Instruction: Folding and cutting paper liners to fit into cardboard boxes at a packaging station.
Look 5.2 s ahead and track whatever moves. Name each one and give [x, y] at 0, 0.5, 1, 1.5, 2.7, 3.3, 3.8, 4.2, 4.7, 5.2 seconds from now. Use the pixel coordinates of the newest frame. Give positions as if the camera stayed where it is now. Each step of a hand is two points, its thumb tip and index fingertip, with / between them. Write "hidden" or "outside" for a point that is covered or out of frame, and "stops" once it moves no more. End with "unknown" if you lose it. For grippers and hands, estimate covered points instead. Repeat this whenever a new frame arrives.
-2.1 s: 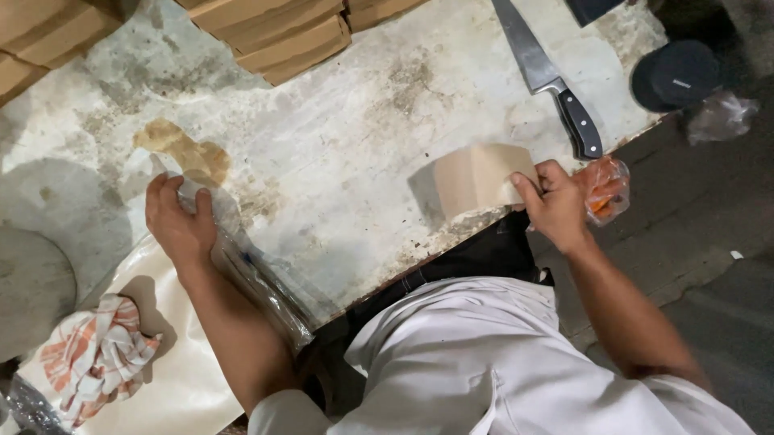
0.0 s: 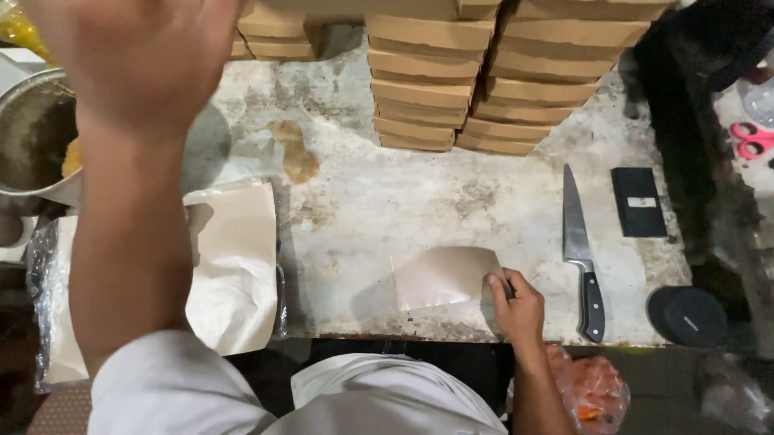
small brown paper liner: [445, 277] [456, 287] [520, 321] [432, 245] [414, 249] [416, 250] [413, 247] [410, 249] [410, 249] hidden
brown cardboard clamshell box: hidden [397, 210] [402, 217] [389, 208] [392, 219] [396, 219] [390, 216] [396, 218] [411, 237] [412, 239]
right hand: [492, 277]/[495, 275] [493, 282]/[497, 278] [567, 305]/[571, 304] [479, 232]/[482, 234] [433, 244]/[445, 242] [440, 249]/[449, 245] [442, 256]/[450, 225] [434, 277]/[473, 223] [440, 268]/[480, 222] [444, 265]/[482, 221]

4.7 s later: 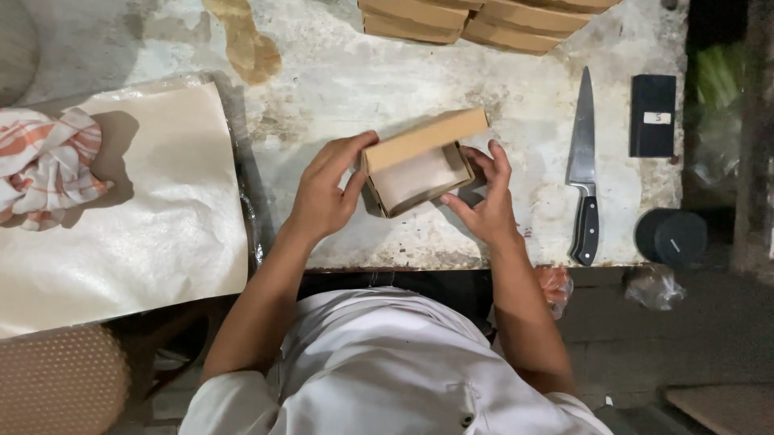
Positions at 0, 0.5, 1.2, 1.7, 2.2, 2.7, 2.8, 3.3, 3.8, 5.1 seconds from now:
brown cardboard clamshell box: [420, 163] [419, 164] [415, 162] [413, 161] [408, 174] [410, 172] [411, 171] [412, 171] [411, 171] [229, 28]
left hand: [364, 168]/[370, 131] [375, 195]/[397, 183] [398, 216]/[395, 187] [403, 203]/[404, 192] [406, 202]/[412, 186] [408, 202]/[415, 185] [408, 202]/[416, 184] [407, 197]/[415, 181] [405, 195]/[413, 183] [233, 73]/[227, 33]
right hand: [442, 195]/[495, 141] [445, 191]/[497, 140] [464, 188]/[471, 151] [472, 193]/[464, 157] [473, 191]/[462, 169] [475, 187]/[464, 167] [476, 185]/[464, 167] [475, 183]/[462, 166] [477, 187]/[464, 169] [396, 140]/[387, 128]

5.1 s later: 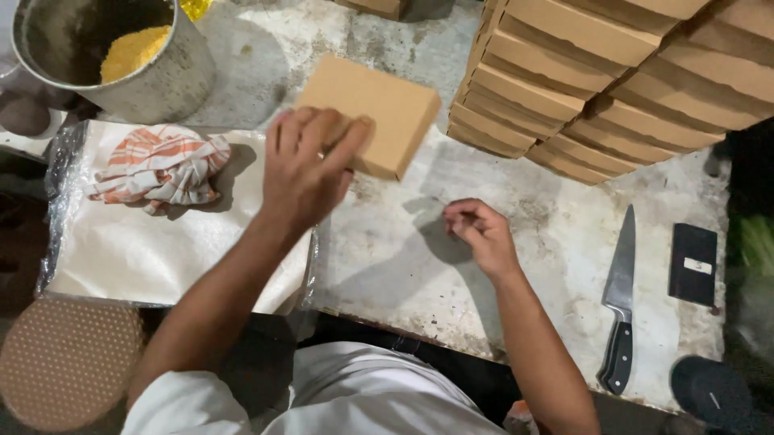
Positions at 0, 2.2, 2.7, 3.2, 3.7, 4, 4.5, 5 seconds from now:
brown cardboard clamshell box: hidden outside [420, 172] [428, 169] [430, 152] [424, 152] [420, 152] [416, 155]
large glossy brown paper sheet: [175, 224] [175, 224] [175, 224] [175, 224] [175, 224] [202, 218] [201, 218] [218, 201]
left hand: [356, 144]/[367, 119] outside [401, 200]/[402, 180] [391, 140]/[394, 111] [352, 108]/[341, 134] [319, 219]/[292, 201] [299, 205]/[298, 212] [188, 88]/[200, 103]
right hand: [455, 222]/[449, 211] [413, 203]/[403, 198] [501, 167]/[469, 151] [472, 190]/[476, 152] [478, 185]/[478, 156] [466, 182]/[472, 156] [464, 181]/[468, 165] [465, 183]/[467, 167]

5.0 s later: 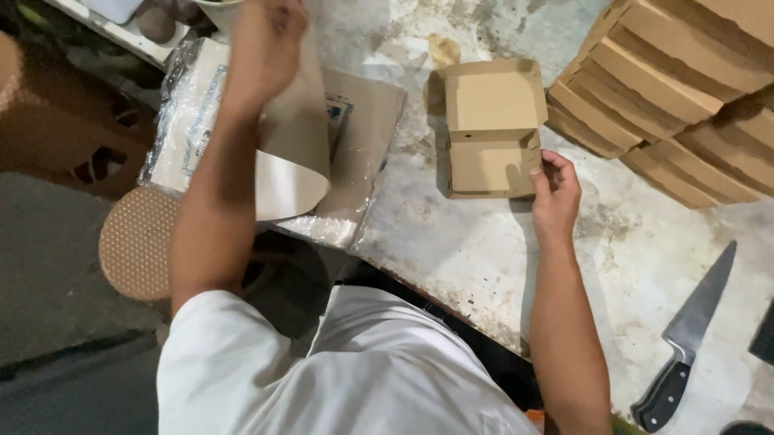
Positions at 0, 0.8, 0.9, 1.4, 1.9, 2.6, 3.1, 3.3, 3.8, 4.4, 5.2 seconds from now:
brown cardboard clamshell box: [493, 129] [491, 129] [508, 129] [508, 129] [472, 131] [429, 17] [414, 60] stops
large glossy brown paper sheet: [294, 133] [372, 60] [463, 116] [529, 109] [689, 132] [630, 331] [596, 328] [552, 284] [553, 254] [540, 244] [539, 242]
orange and white striped cloth: [268, 91] [285, 95] [323, 96] stops
left hand: [295, 14]/[302, 30] [487, 2]/[485, 2] [524, 10]/[522, 8] [496, 120]/[493, 127] [469, 203]/[477, 182] [441, 118]/[458, 68] [506, 266]/[523, 269] [465, 251]/[478, 258] [451, 238]/[473, 254] [463, 229]/[448, 225] [449, 222]/[455, 213]
right hand: [537, 169]/[544, 154] [541, 167]/[552, 155] [556, 174]/[568, 156] [553, 179]/[577, 162] outside outside [665, 422]/[670, 404] [600, 368]/[596, 355] [608, 369]/[601, 364] [588, 329]/[621, 329] [587, 320]/[593, 327]

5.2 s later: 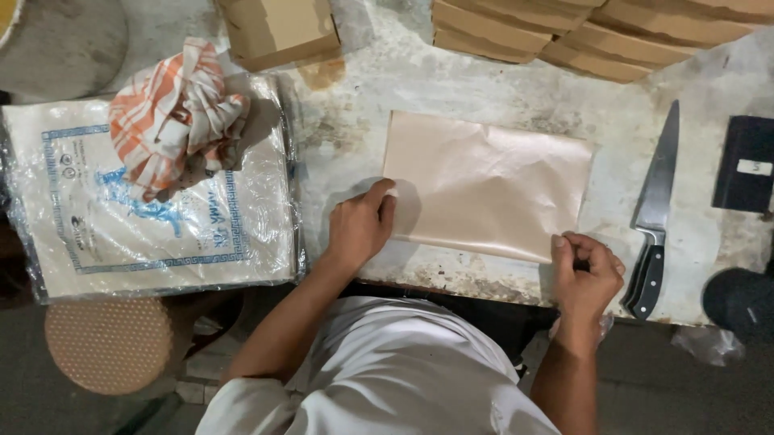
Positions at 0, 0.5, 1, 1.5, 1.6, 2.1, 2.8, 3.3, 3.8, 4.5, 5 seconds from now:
large glossy brown paper sheet: [486, 187] [488, 189] [484, 184] [480, 183] [476, 181] stops
left hand: [388, 199]/[392, 186] [390, 201]/[393, 182] [480, 197]/[506, 155] [487, 198]/[496, 138] [485, 195]/[494, 135] [483, 192]/[487, 132] [481, 196]/[484, 132] [482, 205]/[486, 136] [481, 203]/[484, 132] [478, 233]/[494, 148] [466, 244]/[493, 155]
right hand: [561, 237]/[569, 241] [546, 240]/[563, 239] [542, 239]/[560, 231] [549, 232]/[563, 226] [549, 230]/[566, 224] [559, 234]/[573, 224] [553, 234]/[573, 230] [549, 231]/[574, 224] [551, 232]/[577, 218] [553, 230]/[573, 226] [558, 224]/[575, 220]

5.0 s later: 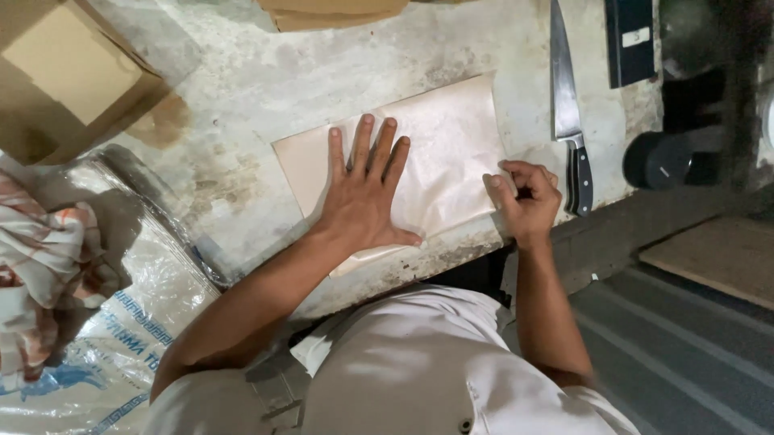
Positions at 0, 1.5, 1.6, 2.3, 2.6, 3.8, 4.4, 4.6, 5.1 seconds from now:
left hand: [419, 243]/[405, 141] [426, 233]/[386, 135] stops
right hand: [492, 177]/[505, 165] [489, 212]/[501, 175] [452, 240]/[456, 202] [453, 232]/[455, 202] [462, 226]/[457, 204] [438, 248]/[433, 223] [447, 237]/[442, 215] [508, 186]/[502, 167] [439, 236]/[437, 214]

